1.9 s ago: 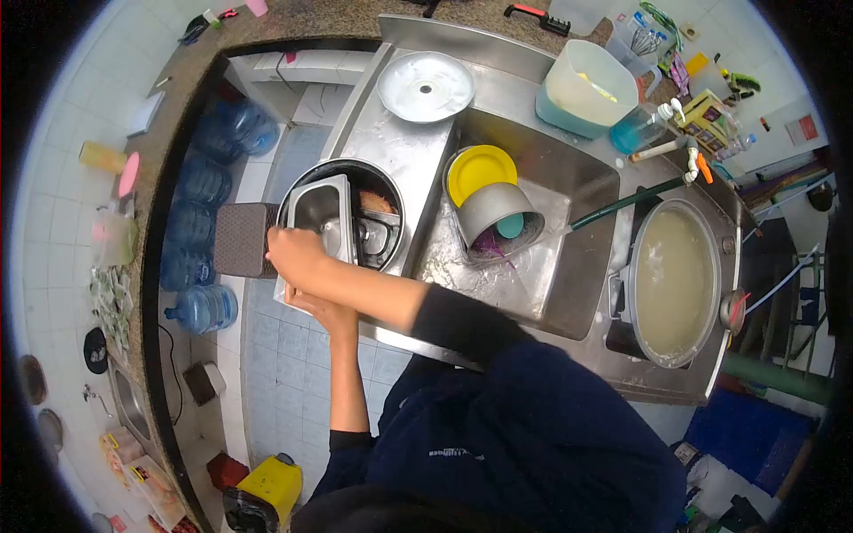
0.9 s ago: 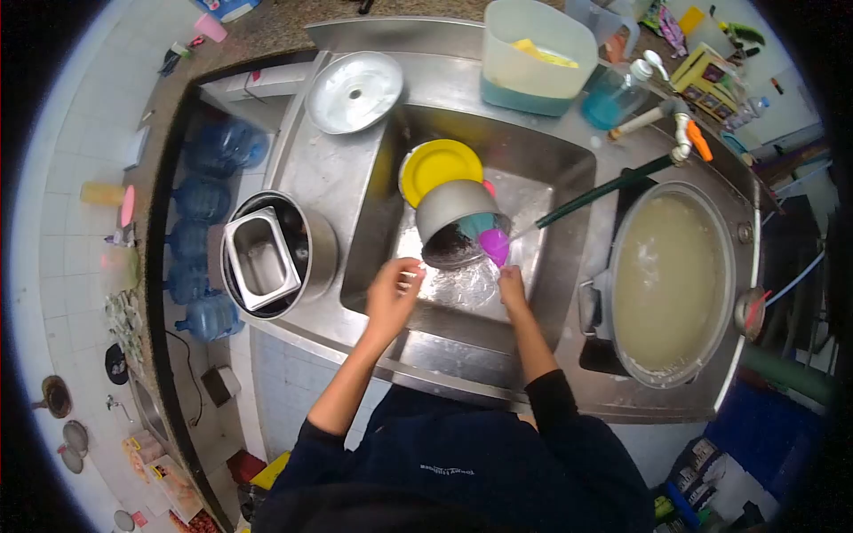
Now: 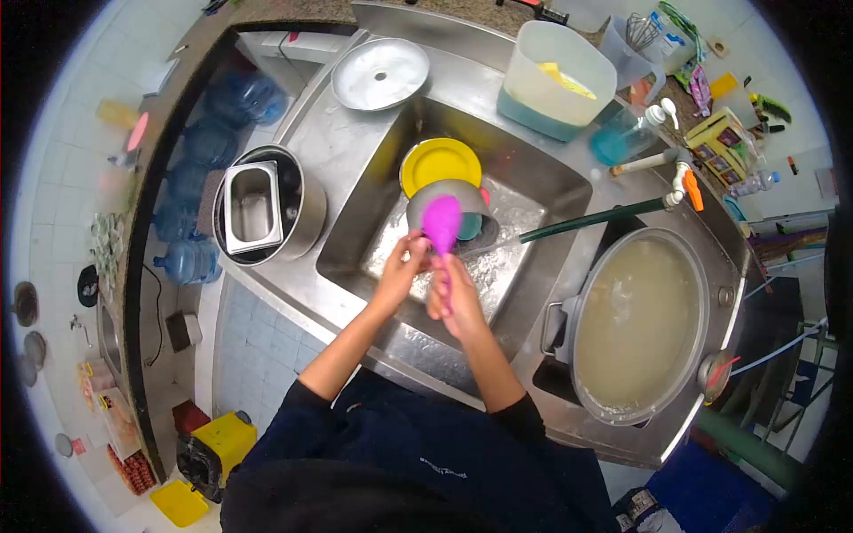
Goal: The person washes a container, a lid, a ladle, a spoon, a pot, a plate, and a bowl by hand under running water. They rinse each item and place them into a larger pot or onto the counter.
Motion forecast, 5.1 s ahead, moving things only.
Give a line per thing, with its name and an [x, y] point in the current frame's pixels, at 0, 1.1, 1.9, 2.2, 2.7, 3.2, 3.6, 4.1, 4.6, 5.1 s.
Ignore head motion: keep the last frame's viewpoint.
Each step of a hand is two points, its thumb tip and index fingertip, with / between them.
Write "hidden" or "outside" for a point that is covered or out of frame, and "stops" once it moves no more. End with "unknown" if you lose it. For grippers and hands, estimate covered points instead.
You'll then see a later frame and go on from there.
purple plastic spoon: [443, 237] [290, 215] stops
teal plastic ladles: hidden [449, 241] [505, 241] [505, 238] [504, 257] [511, 218] [498, 255] [466, 253] [280, 211] [269, 199]
left hand: [421, 245]/[420, 233] [322, 187]/[320, 179] [465, 278]/[465, 284] [456, 275]/[458, 281] [460, 285]/[465, 291] [439, 288]/[444, 292] [447, 293]/[451, 299] [427, 266]/[430, 267] [284, 222]/[290, 214] [260, 212]/[240, 189]
right hand: [452, 259]/[438, 266] [446, 234]/[438, 235] [507, 236]/[496, 234] [501, 242]/[493, 239] [498, 263]/[494, 262] [513, 229]/[507, 219] [500, 269]/[495, 264] [475, 270]/[458, 267] [297, 225]/[277, 245] [472, 201]/[486, 196]

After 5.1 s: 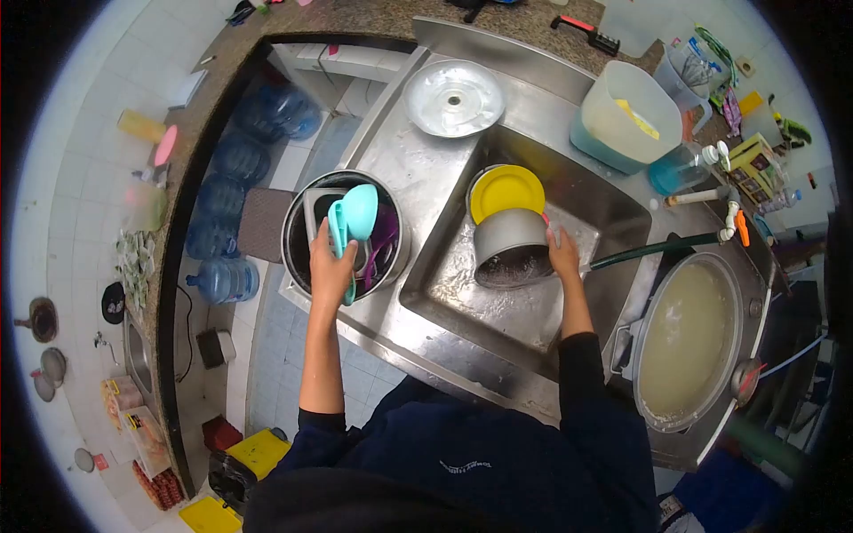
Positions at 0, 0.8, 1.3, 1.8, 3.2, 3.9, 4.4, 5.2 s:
teal plastic ladles: [350, 229] [363, 228] [373, 228] [371, 236] stops
pink plastic rice spoon: [546, 224] [537, 246] [539, 273] [555, 261] [497, 244] [337, 237] [347, 241] [354, 238]
aluminium pot with burnt bottom: [513, 248] [513, 248] [513, 248] [513, 248] [513, 248] [496, 253] [512, 263] [515, 270]
left hand: [349, 247]/[322, 220] [387, 257]/[362, 219] [399, 249]/[374, 217] [528, 299]/[527, 276] [477, 288]/[476, 276] [330, 253]/[340, 249] [352, 254]/[333, 242] [494, 256]/[503, 266]
right hand: [550, 232]/[560, 226] [547, 259]/[550, 255] [526, 279]/[527, 284] [569, 270]/[559, 269] [516, 280]/[501, 278] [525, 263]/[543, 248] [550, 283]/[554, 271] [529, 332]/[509, 330]

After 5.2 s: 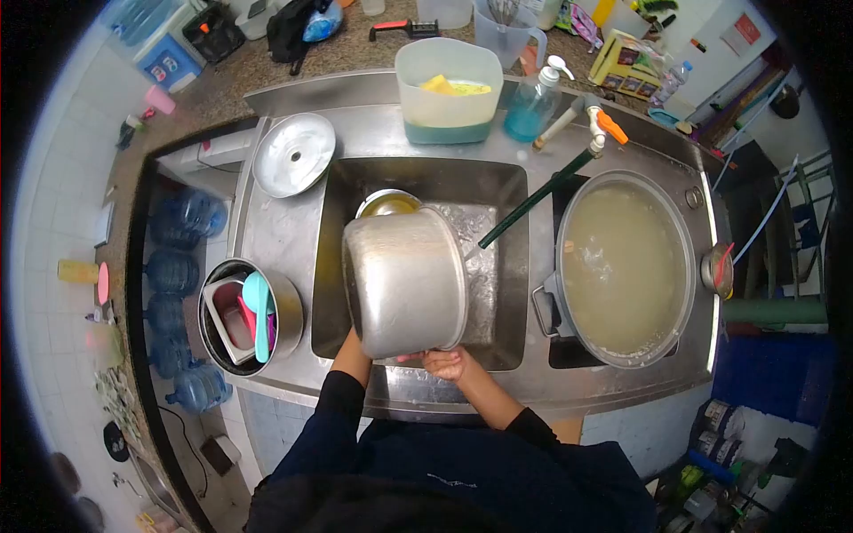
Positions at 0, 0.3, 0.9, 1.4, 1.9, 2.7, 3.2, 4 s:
aluminium pot with burnt bottom: [405, 282] [394, 289] [444, 290] [438, 284] [426, 282] [445, 282] [428, 284] [444, 277]
left hand: [381, 278]/[398, 283] [354, 262]/[376, 266] [419, 258]/[411, 277] [387, 278]/[398, 278] [375, 288]/[390, 290] [448, 315]/[443, 310] [437, 316]/[435, 313] [451, 310]/[453, 305]
right hand: [426, 337]/[403, 343] [474, 284]/[462, 282] [475, 231]/[486, 224] [483, 252]/[495, 245] [483, 242]/[499, 234] [465, 260]/[478, 254] [479, 255]/[493, 242] [466, 261]/[469, 258]

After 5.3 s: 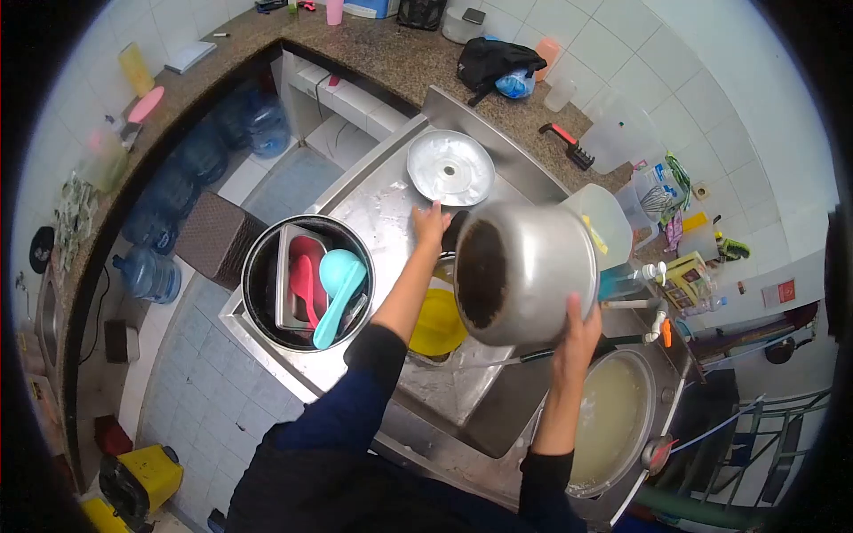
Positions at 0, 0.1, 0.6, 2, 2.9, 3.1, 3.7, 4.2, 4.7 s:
aluminium pot with burnt bottom: [526, 273] [498, 238] [428, 217] [415, 218] stops
yellow plastic plate: [436, 322] [436, 322] [436, 322] [470, 353] [474, 368] [483, 360] [494, 361] [475, 383] [493, 358]
left hand: [435, 203]/[417, 204] [430, 238]/[433, 235] [396, 282]/[410, 279] [463, 350]/[456, 342] [472, 341]/[474, 343] [489, 346]/[491, 346] [488, 348]/[493, 352] [465, 351]/[460, 360] [468, 348]/[463, 351]
right hand: [577, 294]/[579, 280] [532, 258]/[544, 243] [402, 243]/[428, 243] [487, 380]/[494, 376] [510, 374]/[504, 373] [505, 357]/[513, 357] [493, 373]/[503, 376] [500, 396]/[496, 397] [502, 367]/[510, 359]

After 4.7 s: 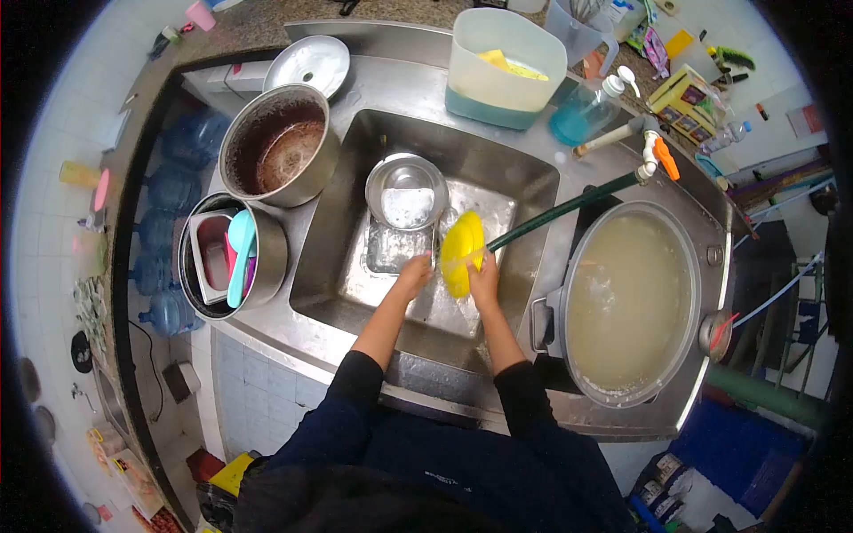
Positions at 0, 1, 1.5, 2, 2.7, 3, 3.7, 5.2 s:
yellow plastic plate: [461, 253] [250, 136] [283, 143] stops
round steel bowl: [407, 192] [407, 192] [407, 192] [396, 196] [449, 274] [465, 257] [450, 271] [451, 237]
left hand: [429, 250]/[431, 255] [348, 264]/[358, 265] [350, 270]/[357, 273] [356, 236]/[362, 237] [409, 256]/[422, 258] [443, 245]/[446, 244] [412, 270]/[424, 279] [414, 267]/[419, 276]
right hand: [472, 262]/[480, 248] [235, 180]/[229, 157] [413, 223]/[410, 213] [392, 236]/[397, 237] [497, 273]/[488, 273] [501, 271]/[487, 277] [487, 278]/[477, 275] [447, 283]/[443, 277]

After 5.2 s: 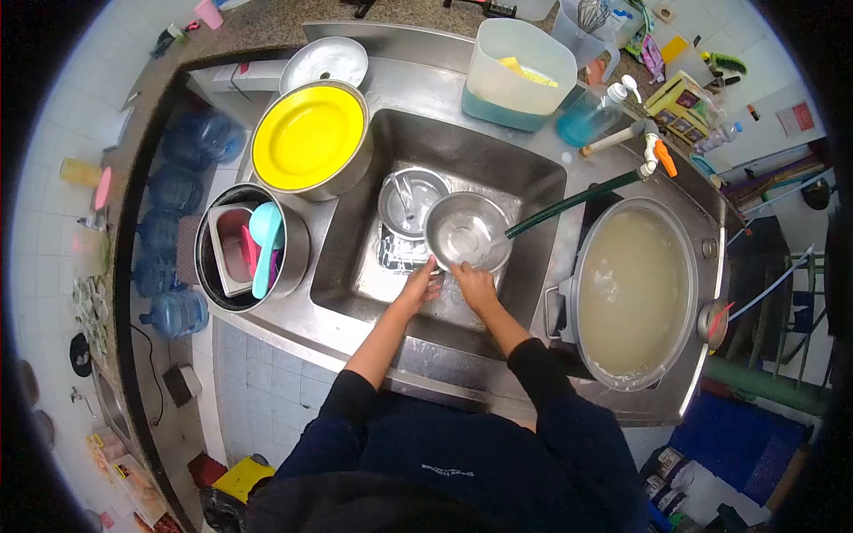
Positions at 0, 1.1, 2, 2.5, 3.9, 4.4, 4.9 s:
yellow plastic plate: [309, 137] [309, 137] [309, 137] [309, 137] outside [446, 38] [434, 71]
round steel bowl: [468, 232] [474, 254] [458, 240] [472, 258] [234, 136] [295, 145] [299, 138]
left hand: [433, 259]/[436, 269] [446, 221]/[454, 227] [438, 220]/[446, 228] [473, 275]/[475, 262] [190, 153]/[202, 146] [329, 168]/[319, 165] [382, 240]/[375, 215]
right hand: [465, 275]/[461, 269] [484, 288]/[482, 258] [511, 239]/[522, 235] [506, 243]/[510, 239] outside [484, 52]/[490, 40] [448, 100]/[457, 94]

